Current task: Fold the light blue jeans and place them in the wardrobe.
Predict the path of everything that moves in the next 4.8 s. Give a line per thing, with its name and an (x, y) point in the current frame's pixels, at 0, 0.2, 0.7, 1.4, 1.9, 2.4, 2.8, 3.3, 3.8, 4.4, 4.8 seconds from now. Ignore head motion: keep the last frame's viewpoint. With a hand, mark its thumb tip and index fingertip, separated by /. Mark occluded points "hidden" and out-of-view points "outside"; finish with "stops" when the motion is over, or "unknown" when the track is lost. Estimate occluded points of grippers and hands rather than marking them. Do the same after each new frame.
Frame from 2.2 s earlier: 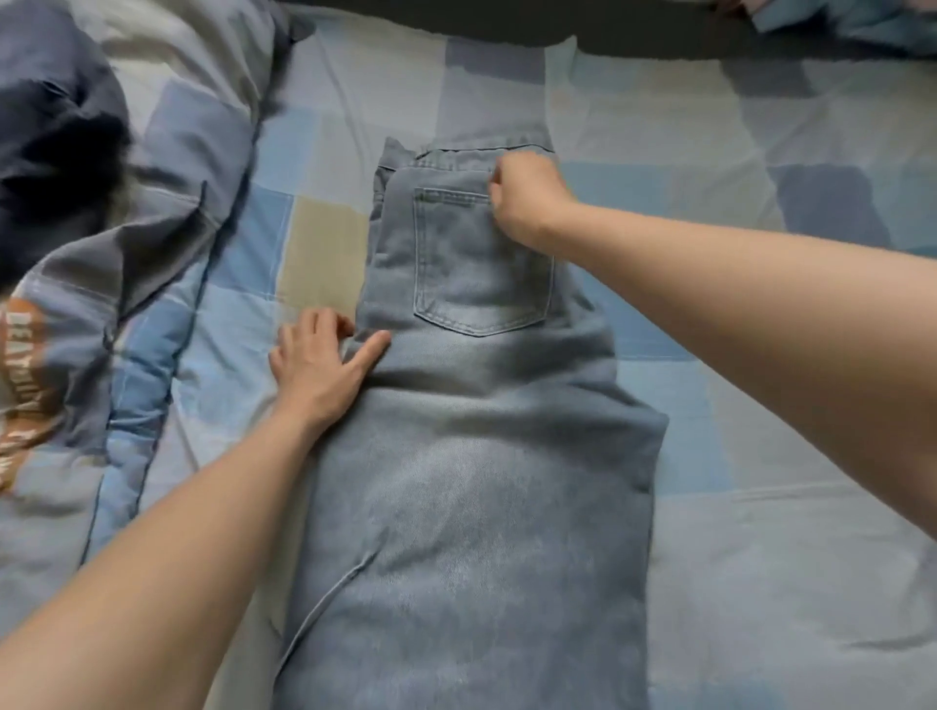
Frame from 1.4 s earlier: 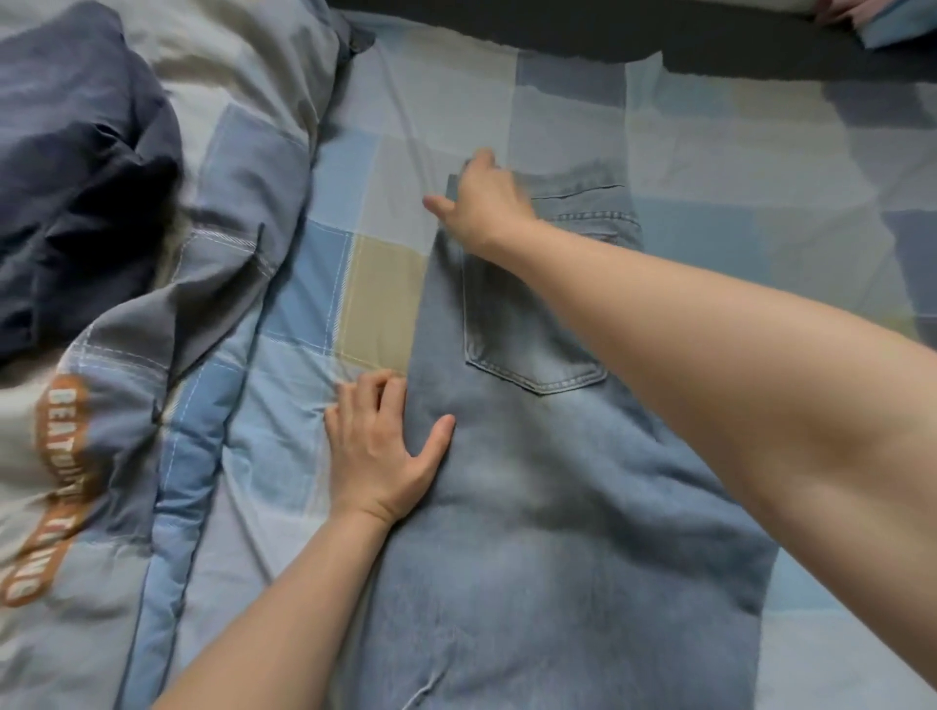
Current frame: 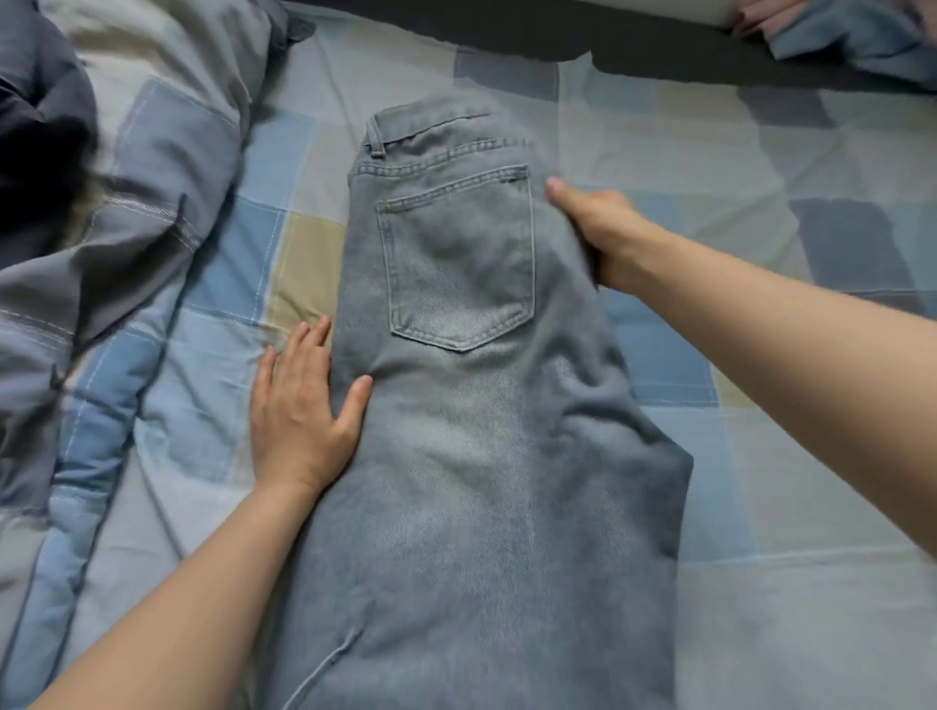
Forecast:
light blue jeans: (483, 512) (483, 515) (493, 491) (484, 495) (482, 517) (473, 587) (471, 679) outside outside outside outside
left hand: (362, 376)/(329, 327) (360, 378)/(340, 364) (362, 379)/(340, 358) (361, 380)/(336, 342) (353, 377)/(338, 359) (346, 367)/(320, 346) outside/(384, 657) outside unknown
right hand: (541, 188)/(541, 219) (564, 218)/(562, 237) (549, 176)/(531, 117) (512, 159)/(544, 130) (578, 262)/(594, 289) (646, 420)/(667, 383) (629, 671)/(635, 587) outside unknown

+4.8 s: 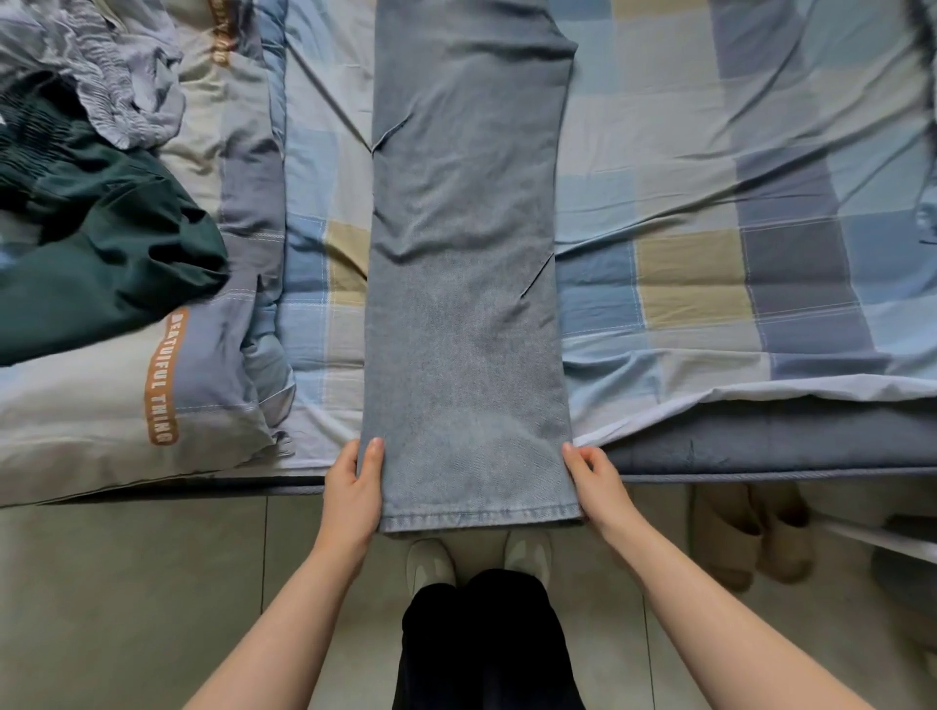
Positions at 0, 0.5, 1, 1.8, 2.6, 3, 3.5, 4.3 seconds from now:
light blue jeans: (466, 227) (468, 223) (473, 90) (469, 141) (478, 193) (501, 288) (494, 171) (482, 178)
left hand: (376, 440)/(392, 440) (381, 485)/(362, 442) (344, 96)/(357, 109) (383, 293)/(379, 294) (394, 394)/(370, 368) (407, 586)/(387, 488) (371, 262)/(388, 262) (408, 255)/(392, 258)
right hand: (560, 448)/(561, 462) (576, 463)/(578, 458) (660, 88)/(642, 91) (545, 273)/(542, 274) (580, 378)/(579, 376) (666, 539)/(630, 482) (662, 244)/(659, 252) (557, 247)/(570, 251)

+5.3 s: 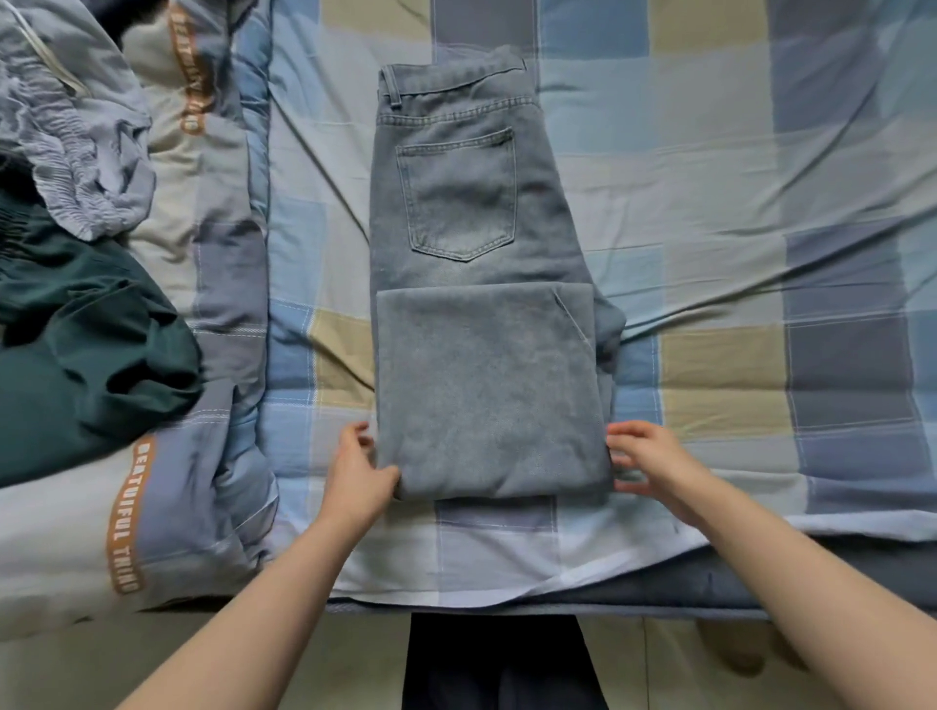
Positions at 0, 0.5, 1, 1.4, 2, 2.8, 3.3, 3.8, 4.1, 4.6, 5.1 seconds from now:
light blue jeans: (490, 300) (492, 306) (491, 296) (464, 292) (477, 295) (471, 295) (503, 424) (486, 307) (488, 325) (492, 350) (553, 478)
left hand: (395, 472)/(369, 431) (539, 316)/(532, 271) (526, 416)/(538, 411) (511, 434)/(542, 423) (468, 293)/(466, 257) (391, 350)/(432, 339) (396, 439)/(423, 428) (400, 378)/(407, 363) (404, 370)/(377, 347) (405, 356)/(379, 347) (409, 451)/(360, 387)
right hand: (605, 444)/(601, 435) (631, 326)/(631, 317) (593, 302)/(610, 308) (520, 295)/(543, 312) (599, 275)/(590, 260) (564, 329)/(514, 334) (579, 390)/(564, 381) (587, 337)/(590, 346) (575, 334)/(600, 321) (577, 338)/(605, 323) (743, 458)/(763, 408)

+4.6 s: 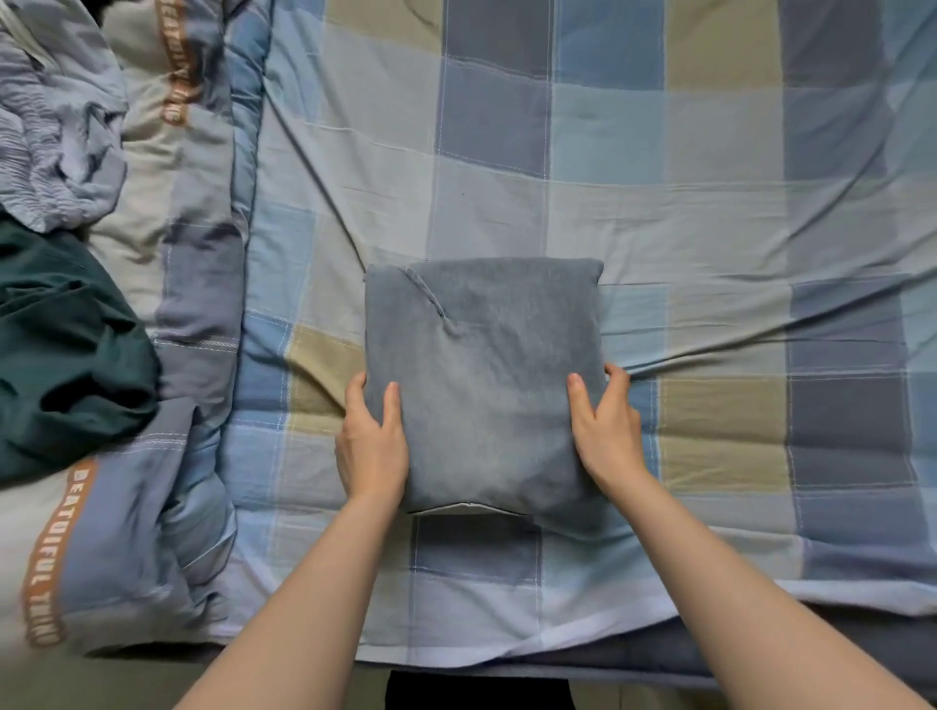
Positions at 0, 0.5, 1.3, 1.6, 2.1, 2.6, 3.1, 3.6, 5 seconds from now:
light blue jeans: (485, 385) (603, 670) hidden hidden hidden hidden hidden hidden hidden
left hand: (390, 386)/(362, 373) (389, 546)/(334, 458) unknown
right hand: (577, 379)/(606, 364) (793, 577)/(806, 504) unknown

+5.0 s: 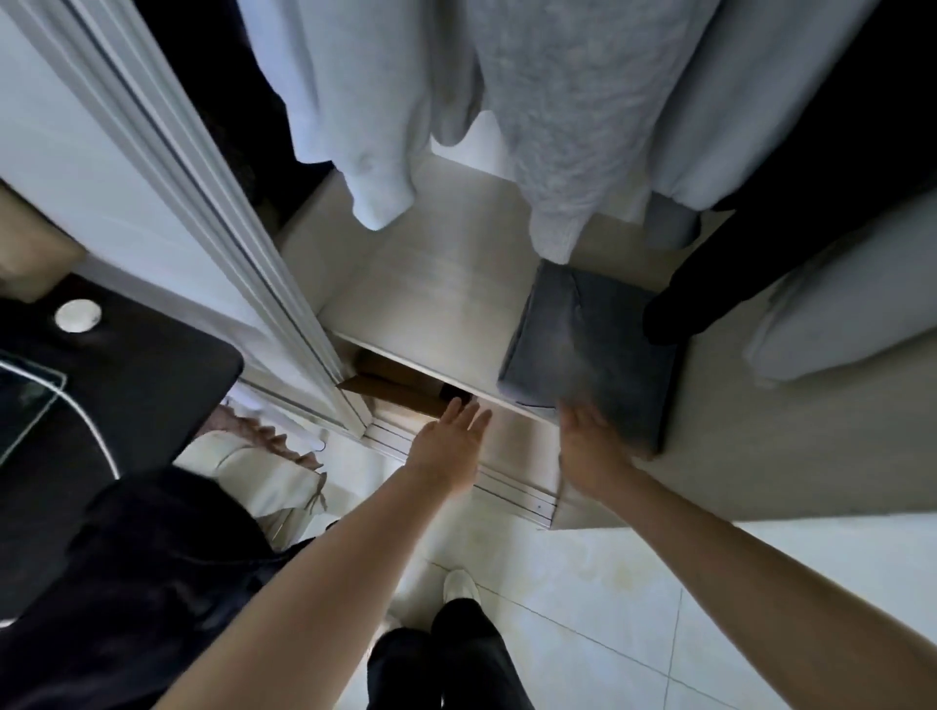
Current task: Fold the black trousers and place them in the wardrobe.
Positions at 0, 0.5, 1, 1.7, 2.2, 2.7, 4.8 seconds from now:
black trousers: (139, 586) (139, 586) (143, 680) outside outside hidden hidden
left hand: (469, 451)/(487, 399) (87, 634)/(100, 564) outside outside unknown
right hand: (563, 445)/(563, 391) (215, 550)/(182, 468) (22, 568)/(93, 489) outside unknown

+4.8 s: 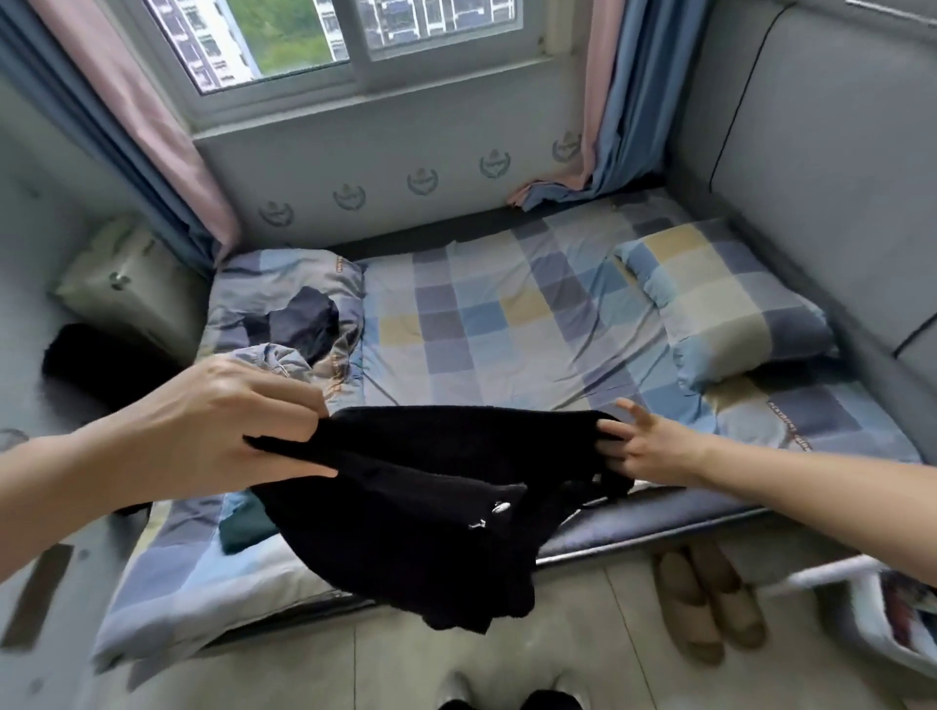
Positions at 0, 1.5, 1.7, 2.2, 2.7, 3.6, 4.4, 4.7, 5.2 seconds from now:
black trousers: (439, 505) (475, 368) (484, 394) (491, 421) (469, 386) (492, 418) (490, 425) stops
left hand: (343, 453)/(277, 429) (329, 179)/(306, 188) (366, 276)/(351, 266) (384, 304)/(383, 304) (388, 292)/(382, 264) (472, 430)/(470, 418) (534, 499)/(537, 494) (509, 485)/(507, 486) (405, 388)/(390, 391)
right hand: (637, 452)/(639, 459) (540, 120)/(556, 118) (556, 220)/(550, 220) (540, 263)/(533, 262) (501, 249)/(486, 226) (559, 374)/(562, 384) (588, 488)/(588, 492) (605, 470)/(608, 473) (470, 355)/(472, 361)

